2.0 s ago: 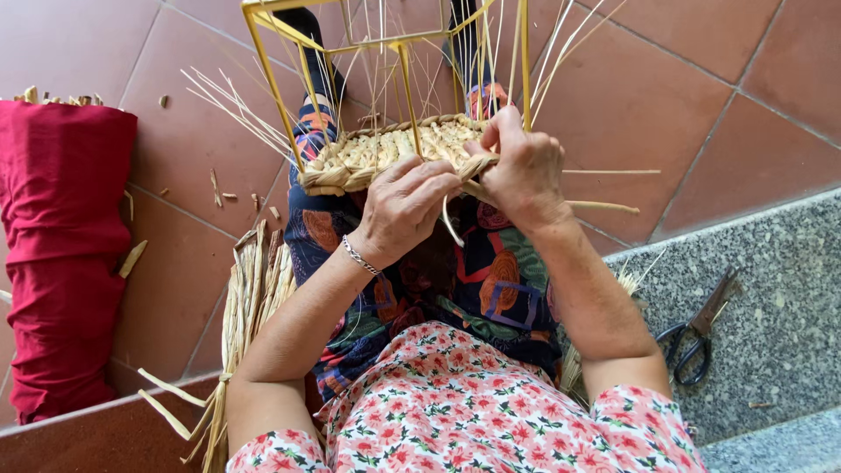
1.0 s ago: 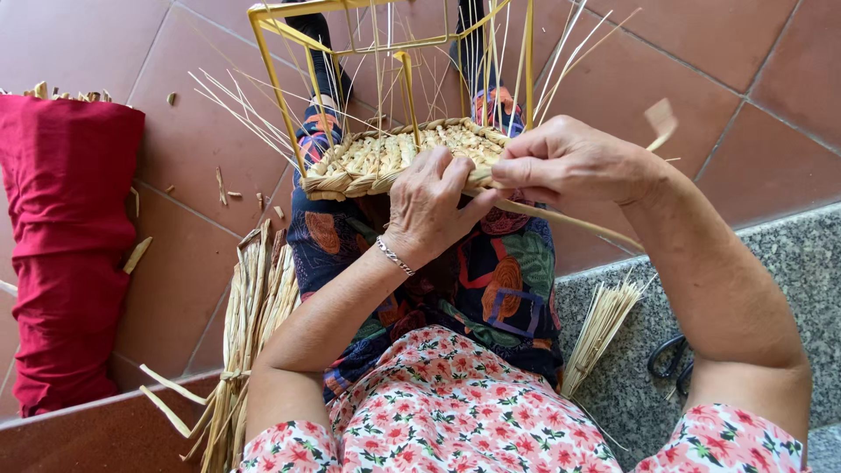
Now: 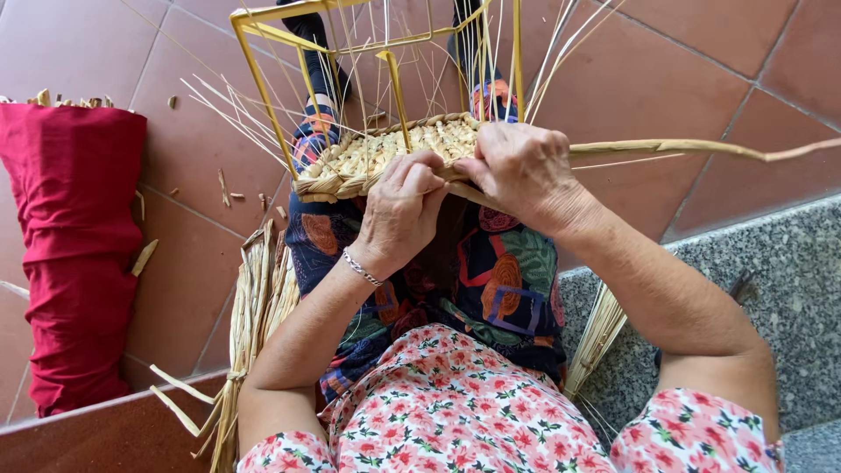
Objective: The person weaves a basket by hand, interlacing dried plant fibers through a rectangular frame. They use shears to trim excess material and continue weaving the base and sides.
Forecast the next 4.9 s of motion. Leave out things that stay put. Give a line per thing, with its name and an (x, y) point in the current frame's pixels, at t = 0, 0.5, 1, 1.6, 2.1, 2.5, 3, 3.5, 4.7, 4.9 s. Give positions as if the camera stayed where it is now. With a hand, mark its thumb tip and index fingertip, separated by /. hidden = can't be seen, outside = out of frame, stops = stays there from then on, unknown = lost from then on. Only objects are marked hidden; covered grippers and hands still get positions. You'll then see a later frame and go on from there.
long dried fiber strand: (657, 146) (479, 205) (503, 200) (512, 201) hidden hidden hidden hidden (628, 262) (676, 156)
long dried fiber strand: (539, 226) (519, 234) (501, 241) (516, 244) (494, 216) (651, 223) (631, 185) (586, 217) (629, 227) (550, 198)
left hand: (446, 185)/(435, 181) (450, 175)/(440, 160) (447, 156)/(438, 112) (449, 169)/(449, 160) (482, 146)/(482, 143) (462, 201)/(486, 150) (468, 175)/(467, 158) (475, 147)/(466, 134) (491, 154)/(481, 145) (475, 166)/(486, 155)
right hand: (457, 164)/(489, 159) (473, 192)/(481, 199) (525, 172)/(522, 169) (491, 117)/(491, 125) (491, 207)/(516, 200) (520, 195)/(526, 177) (509, 176)/(533, 163) (498, 185)/(519, 203) (515, 205)/(525, 189) (536, 148)/(551, 144)

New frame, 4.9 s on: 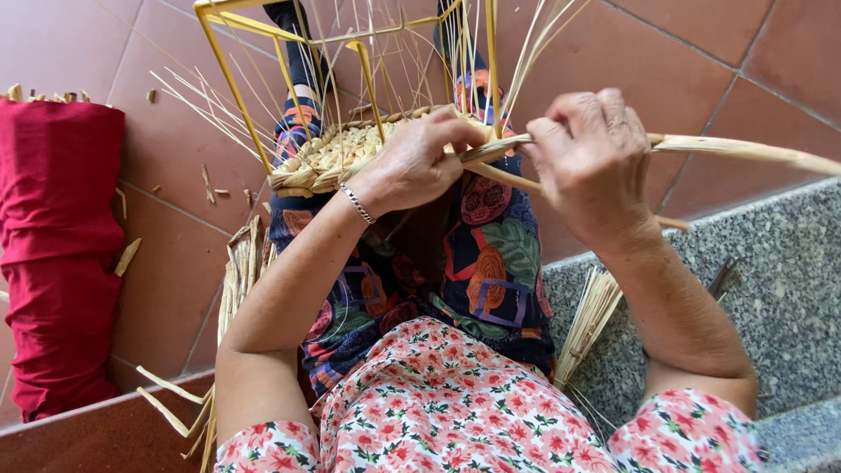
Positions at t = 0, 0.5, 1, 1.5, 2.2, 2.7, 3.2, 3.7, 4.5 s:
woven basket on yellow rectangular frame: (368, 108) (357, 104) (348, 105) (345, 106) (339, 101) (345, 103) stops
long dried fiber strand: (664, 142) (652, 102) (622, 142) (603, 183) (504, 39) (443, 33) (554, 90) (371, 146) (491, 257)
long dried fiber strand: (539, 188) (561, 227) (503, 207) (520, 240) (509, 171) (517, 178) (514, 191) (557, 185) hidden
left hand: (462, 157)/(473, 146) (459, 157)/(454, 141) (458, 139)/(437, 138) (457, 130)/(436, 91) (465, 135)/(460, 96) (463, 141)/(458, 129) (467, 161)/(468, 140) (444, 141)/(456, 133) (447, 194)/(470, 155)
right hand: (523, 136)/(538, 133) (520, 143)/(518, 141) (468, 149)/(494, 153) (468, 193)/(469, 184) (491, 130)/(487, 103) (489, 75)/(468, 71) (567, 111)/(550, 130) (477, 206)/(472, 205) (467, 105)/(464, 94)

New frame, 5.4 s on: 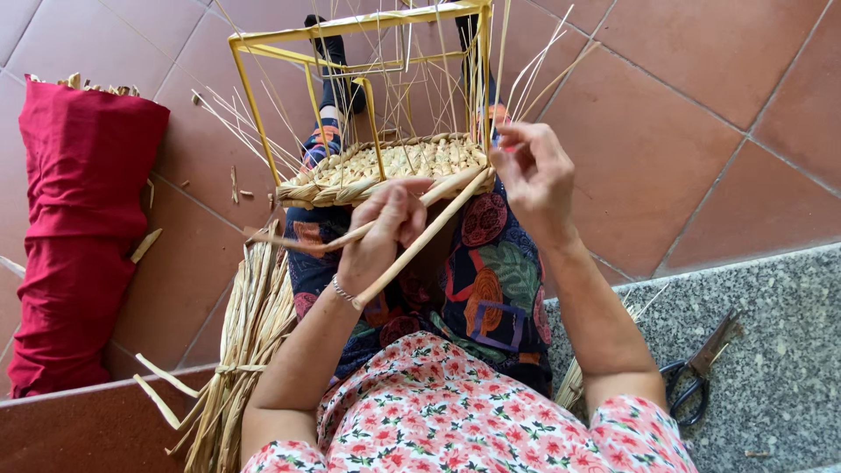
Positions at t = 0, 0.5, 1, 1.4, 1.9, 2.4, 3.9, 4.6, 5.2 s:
woven basket on yellow rectangular frame: (374, 125) (376, 132) (373, 123) (360, 146) (399, 134) (402, 117) (384, 141) stops
long dried fiber strand: (361, 233) (440, 95) (382, 167) hidden hidden hidden hidden hidden hidden
long dried fiber strand: (420, 243) (405, 273) (433, 278) (444, 268) (479, 272) (477, 266) (449, 293) (386, 148) (413, 195)
dried fiber strand: hidden hidden hidden hidden (253, 242) (221, 163) (329, 246) (303, 277) (415, 244)
left hand: (405, 193)/(429, 179) (458, 177)/(456, 153) (451, 204)/(448, 188) (356, 190)/(349, 177) (273, 254)/(266, 252) (224, 194)/(233, 186) (475, 228)/(466, 192) (446, 170)/(438, 167) (408, 207)/(395, 196)
right hand: (492, 151)/(498, 132) (481, 170)/(474, 152) (467, 166)/(455, 156) (465, 158)/(465, 154) (488, 161)/(494, 153) (488, 162)/(494, 158) (478, 168)/(483, 146) (475, 181)/(471, 168) (450, 190)/(453, 178)

